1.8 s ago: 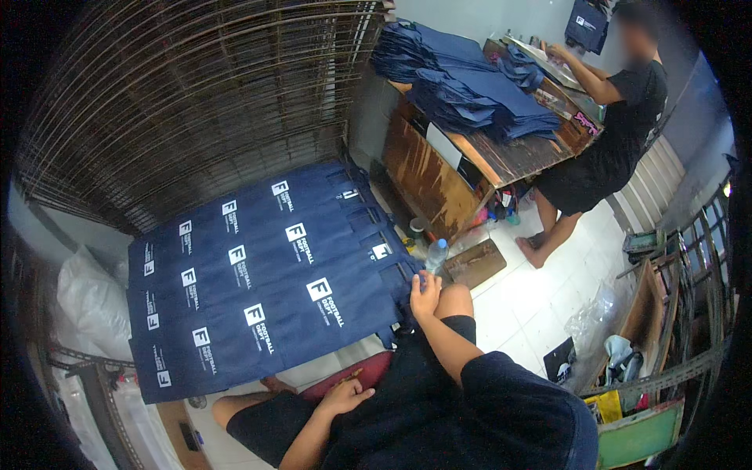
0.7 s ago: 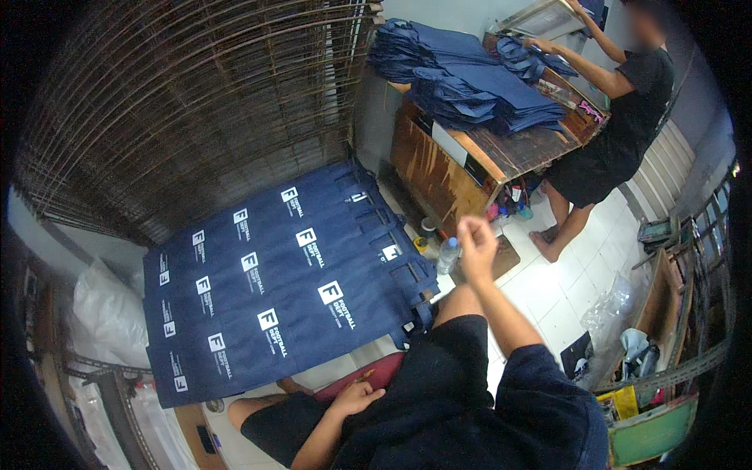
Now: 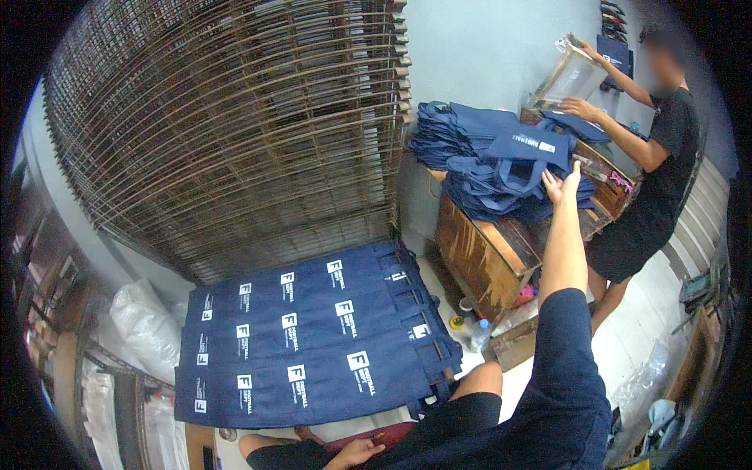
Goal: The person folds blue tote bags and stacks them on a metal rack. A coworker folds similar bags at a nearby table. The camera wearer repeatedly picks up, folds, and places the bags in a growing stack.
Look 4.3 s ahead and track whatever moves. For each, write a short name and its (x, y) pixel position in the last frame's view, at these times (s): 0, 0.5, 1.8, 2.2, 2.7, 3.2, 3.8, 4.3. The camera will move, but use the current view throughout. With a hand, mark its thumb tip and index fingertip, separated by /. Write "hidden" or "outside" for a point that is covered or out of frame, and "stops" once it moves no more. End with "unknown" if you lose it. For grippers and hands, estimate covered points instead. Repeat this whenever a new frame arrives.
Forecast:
navy tote bag with white logo: (529, 149) (534, 174) (392, 258) (390, 275) (385, 279) stops
left hand: (384, 446)/(368, 456) (401, 427)/(388, 435) (356, 273)/(336, 257) (379, 319)/(361, 301) (375, 317)/(368, 309) (373, 321)/(367, 313) (363, 351)/(345, 333) (403, 453)/(393, 455)
right hand: (578, 158)/(559, 174) (560, 146)/(568, 144) (439, 234)/(432, 222) (438, 298)/(439, 287) (431, 297)/(434, 290) (430, 298)/(432, 292) (431, 301)/(436, 294) (460, 330)/(462, 324)

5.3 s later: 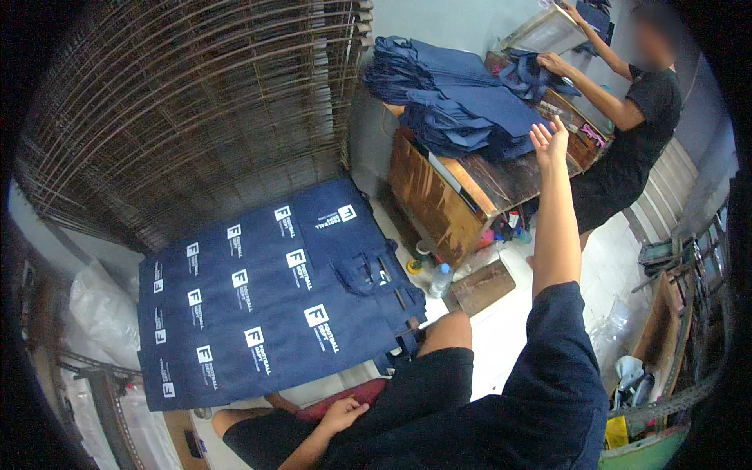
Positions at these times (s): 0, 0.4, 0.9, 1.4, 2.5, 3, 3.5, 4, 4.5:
navy tote bag with white logo: hidden (539, 93) (479, 114) (475, 196) (363, 288) stops
left hand: (368, 405)/(359, 413) (367, 406)/(358, 412) (403, 332)/(398, 316) (461, 228)/(460, 209) (346, 325)/(333, 311) (348, 330)/(342, 326) (345, 329)/(339, 326) (347, 328)/(338, 326) (399, 427)/(382, 421)
right hand: (556, 115)/(551, 123) (585, 131)/(561, 135) (538, 162)/(533, 146) (529, 306)/(526, 287) (424, 340)/(421, 329) (426, 340)/(422, 331) (425, 342)/(423, 331) (427, 340)/(428, 325) (406, 250)/(411, 236)

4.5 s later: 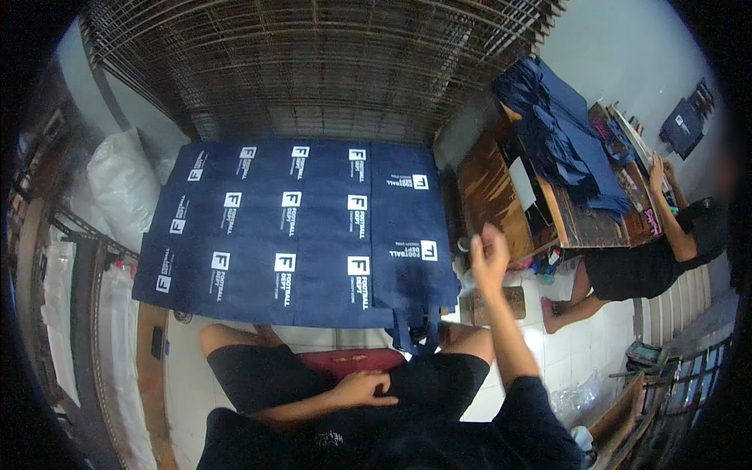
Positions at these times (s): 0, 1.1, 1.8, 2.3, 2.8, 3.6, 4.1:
navy tote bag with white logo: hidden hidden (582, 143) (582, 143) (588, 166) (509, 228) (258, 283)
left hand: (397, 402)/(380, 390) (385, 383)/(364, 380) (370, 383)/(353, 382) (405, 373)/(398, 360) (402, 362)/(406, 350) (415, 319)/(445, 300) (237, 285)/(263, 264)
right hand: (477, 239)/(486, 228) (399, 296)/(408, 292) (434, 295)/(442, 280) (597, 184)/(601, 181) (623, 171)/(632, 158) (607, 234)/(604, 227) (334, 383)/(332, 378)

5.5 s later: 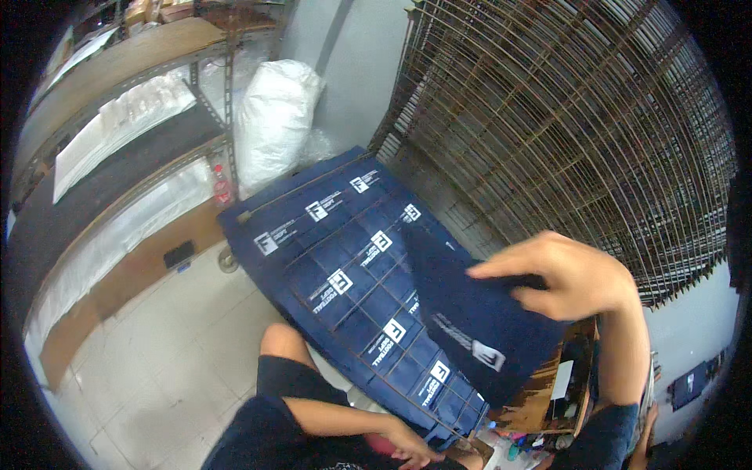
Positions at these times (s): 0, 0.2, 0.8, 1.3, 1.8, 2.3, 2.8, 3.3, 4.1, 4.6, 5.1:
navy tote bag with white logo: (476, 317) (402, 230) (360, 165) (373, 183) (371, 182) stops
navy tote bag with white logo: hidden hidden hidden hidden hidden hidden hidden (645, 331) (627, 401) (648, 392) (596, 411)
left hand: (439, 462)/outside (418, 440)/(388, 441) (413, 442)/(404, 444) (419, 435)/(410, 439) (418, 445)/(413, 450) (413, 434)/(404, 438) (411, 429)/(402, 433) (403, 433)/(381, 425) (401, 450)/(384, 445) (505, 427)/(493, 446) (518, 334)/(534, 329)
right hand: (525, 298)/(482, 272) (452, 195)/(403, 172) (383, 210)/(400, 195) (392, 218)/(409, 212) (389, 218)/(403, 214) (390, 218)/(403, 214) (394, 217)/(407, 213) (559, 335)/(565, 333) (610, 420)/(616, 417) (680, 392)/(682, 387) (628, 408)/(632, 405)

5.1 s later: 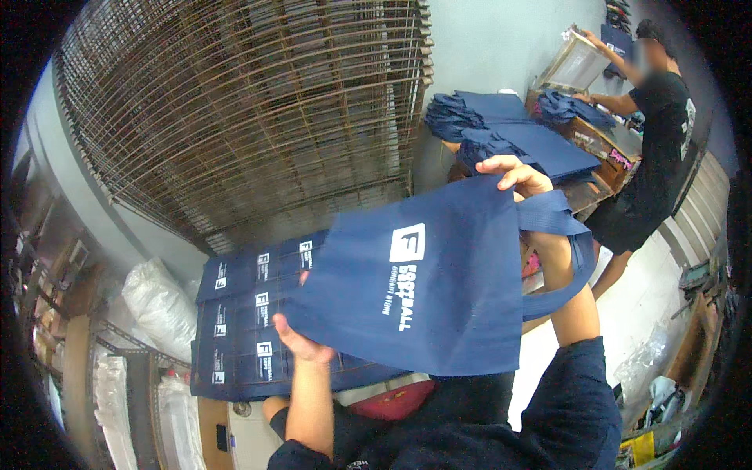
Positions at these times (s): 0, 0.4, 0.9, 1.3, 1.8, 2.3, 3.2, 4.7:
navy tote bag with white logo: (417, 280) (300, 263) (241, 249) (235, 271) (224, 263) (215, 241) (235, 269) (258, 269)
left hand: (271, 316)/(310, 277) (178, 242)/(197, 215) (120, 226)/(137, 209) (123, 234)/(139, 211) (126, 223)/(149, 187) (141, 215)/(152, 181) (193, 290)/(189, 278) (308, 337)/(302, 327)
right hand: (501, 196)/(500, 188) (445, 257)/(411, 260) (392, 310)/(387, 287) (388, 318)/(385, 301) (387, 314)/(381, 303) (374, 345)/(324, 377) (305, 252)/(308, 234) (297, 264)/(301, 260)

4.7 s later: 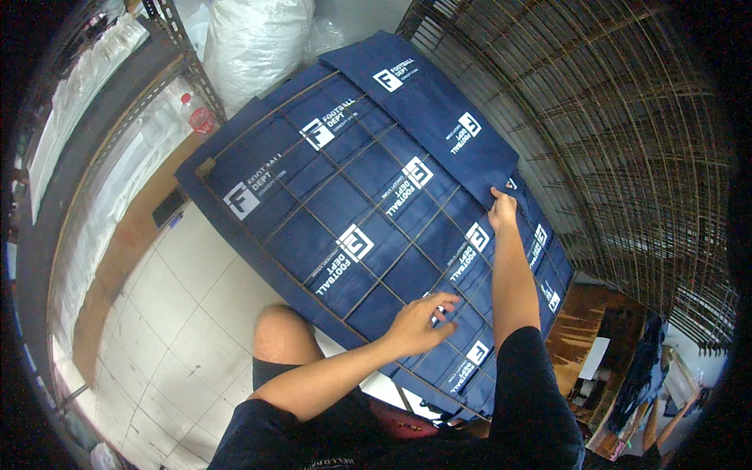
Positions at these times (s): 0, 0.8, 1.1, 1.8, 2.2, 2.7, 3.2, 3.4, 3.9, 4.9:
navy tote bag with white logo: hidden hidden hidden (652, 386) (652, 386) (646, 398) outside outside (529, 454) (520, 193)
left hand: (454, 326)/(456, 300) (449, 333)/(454, 305) (446, 336)/(453, 309) (428, 343)/(436, 327) (426, 389)/(431, 375) (412, 406)/(415, 394) (558, 439)/(553, 459) outside/(560, 453) outside/(558, 425) (446, 235)/(433, 180)
right hand: (492, 186)/(495, 186) (512, 197)/(527, 208) (504, 211)/(516, 217) (616, 431)/(623, 433) (641, 392)/(647, 390) (662, 393)/(664, 391) unknown

